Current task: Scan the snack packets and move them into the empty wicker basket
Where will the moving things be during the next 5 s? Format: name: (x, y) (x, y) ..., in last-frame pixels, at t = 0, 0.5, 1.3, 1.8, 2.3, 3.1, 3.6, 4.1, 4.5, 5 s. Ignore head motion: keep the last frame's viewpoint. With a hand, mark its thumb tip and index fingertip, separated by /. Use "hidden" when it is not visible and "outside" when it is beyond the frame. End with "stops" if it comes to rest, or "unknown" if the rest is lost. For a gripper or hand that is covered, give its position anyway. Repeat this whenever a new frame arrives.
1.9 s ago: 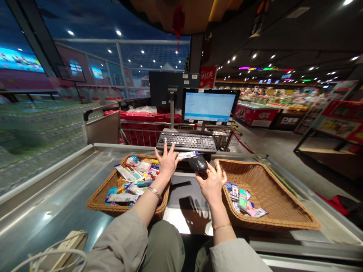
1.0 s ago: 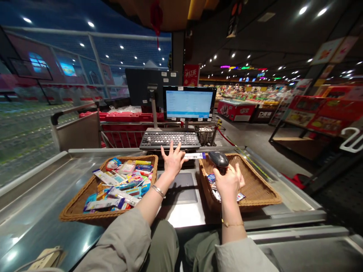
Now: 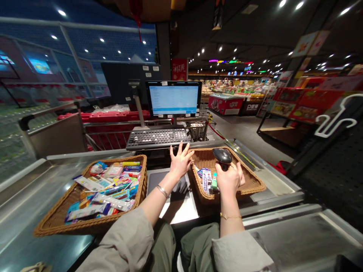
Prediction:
black handheld barcode scanner: (222, 156) (196, 155) (164, 159) (161, 161) (163, 160) stops
left hand: (193, 160)/(195, 152) (173, 162)/(173, 154) (125, 174)/(125, 166) (115, 190)/(113, 187) (112, 189)/(112, 187) (122, 188)/(123, 181) (125, 182)/(124, 182) (127, 181)/(126, 180) (128, 184)/(126, 185) (118, 172)/(120, 171)
right hand: (218, 163)/(221, 163) (193, 162)/(196, 161) (162, 167)/(165, 165) (158, 169)/(162, 167) (160, 168)/(164, 166) (162, 168)/(165, 167) stops

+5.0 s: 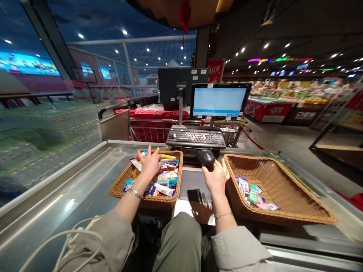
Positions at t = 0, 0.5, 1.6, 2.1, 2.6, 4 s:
black handheld barcode scanner: (206, 158) (207, 158) (205, 159) (205, 160) (217, 158) (294, 173)
slim blue snack packet: hidden (186, 153) (197, 151) (197, 150) (200, 150) (244, 177)
left hand: (161, 161)/(162, 160) (177, 155)/(178, 153) (189, 153)/(190, 150) (190, 153)/(191, 150) (192, 153)/(193, 150) (244, 167)/(253, 158)
right hand: (204, 165)/(206, 164) (206, 165)/(207, 165) (205, 168)/(206, 168) (205, 168)/(205, 167) (216, 165)/(217, 164) (284, 177)/(287, 181)

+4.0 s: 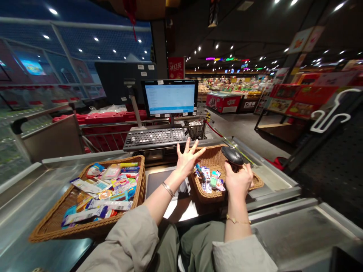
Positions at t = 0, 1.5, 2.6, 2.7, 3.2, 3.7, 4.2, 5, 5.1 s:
black handheld barcode scanner: (233, 157) (173, 156) (166, 158) (166, 158) (166, 159) (165, 159) (157, 163) (154, 166) (154, 166)
white snack packet with purple ends: (114, 205) (114, 205) (114, 205) (114, 205) (114, 205) (126, 186) (137, 164) (147, 158) (147, 158)
left hand: (199, 160)/(205, 150) (129, 173)/(129, 164) (115, 205)/(114, 203) (115, 203)/(114, 201) (117, 201)/(118, 195) (113, 190)/(114, 187) (124, 170)/(124, 169) (136, 163)/(136, 161) (137, 163)/(137, 162)
right hand: (226, 163)/(229, 164) (169, 165)/(175, 163) (162, 167)/(167, 166) (162, 167)/(167, 167) (163, 167)/(167, 168) (162, 168)/(166, 167) (155, 172)/(159, 168) (154, 174)/(156, 172) (154, 175)/(156, 172)

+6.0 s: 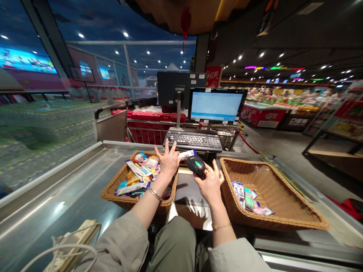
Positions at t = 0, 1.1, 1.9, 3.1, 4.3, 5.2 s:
black handheld barcode scanner: (196, 165) (264, 172) (282, 178) (209, 163) (204, 164) (201, 163)
white snack packet with purple ends: (187, 154) (218, 163) (240, 190) stops
long white and purple snack packet: (131, 188) (131, 188) (131, 188) (131, 188) (137, 187) (159, 163)
left hand: (182, 157)/(181, 156) (214, 163)/(213, 162) (231, 170)/(238, 162) (171, 169)/(173, 161) (131, 193)/(131, 189) (153, 167)/(154, 164)
right hand: (196, 174)/(197, 172) (257, 178)/(259, 182) (271, 183)/(274, 187) (205, 170)/(209, 170) (199, 171)/(203, 171) (198, 172)/(201, 171)

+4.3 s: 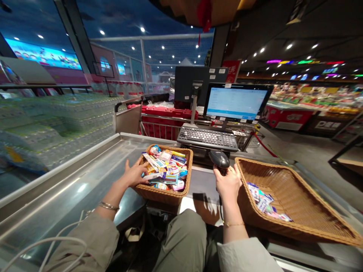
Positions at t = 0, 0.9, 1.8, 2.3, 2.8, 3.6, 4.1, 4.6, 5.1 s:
black handheld barcode scanner: (220, 160) (217, 159) (208, 161) (208, 162) (209, 162) (209, 163) (216, 163) (244, 165) (272, 172)
long white and purple snack packet: (152, 177) (174, 156) (185, 152) (190, 151) (193, 151) (195, 150) (199, 150) (216, 153) (236, 162)
left hand: (147, 181)/(147, 178) (168, 159)/(170, 157) (182, 155)/(182, 154) (186, 155)/(186, 154) (188, 155)/(189, 152) (190, 153)/(191, 152) (194, 154)/(195, 152) (210, 157)/(210, 155) (229, 163)/(229, 162)
right hand: (215, 167)/(218, 168) (213, 168)/(216, 167) (208, 171)/(210, 170) (208, 171)/(210, 170) (209, 171)/(211, 170) (210, 172)/(210, 171) (217, 172)/(218, 170) (242, 174)/(243, 170) (265, 178)/(267, 179)

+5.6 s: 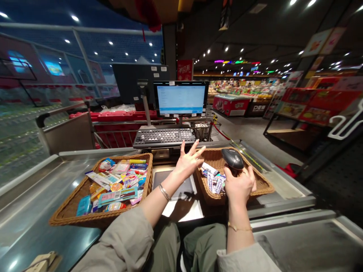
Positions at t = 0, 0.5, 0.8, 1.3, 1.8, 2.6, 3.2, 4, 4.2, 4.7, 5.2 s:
black handheld barcode scanner: (233, 159) (227, 159) (214, 158) (194, 157) (180, 158) (173, 160) (175, 159) (177, 159) (177, 159) (174, 162) (171, 162)
long white and purple snack packet: (209, 168) (209, 180) stops
light blue striped snack packet: (117, 196) (117, 196) (117, 196) (117, 196) (117, 196) (117, 196) (112, 192) (130, 168) (137, 165) (147, 159) (152, 156)
left hand: (200, 163)/(203, 163) (193, 163)/(200, 156) (181, 166)/(186, 157) (150, 172)/(152, 162) (128, 183)/(131, 172) (106, 204)/(118, 190) (113, 195)/(118, 188) (132, 174)/(134, 167) (139, 171)/(140, 164) (148, 166)/(149, 159) (153, 163)/(153, 155)
right hand: (226, 166)/(230, 167) (220, 166)/(224, 168) (209, 165)/(212, 167) (191, 166)/(195, 165) (176, 166)/(180, 167) (170, 168)/(174, 169) (172, 168)/(176, 167) (174, 168)/(178, 166) (174, 168)/(178, 167) (172, 169)/(176, 167) (171, 171)/(174, 169)

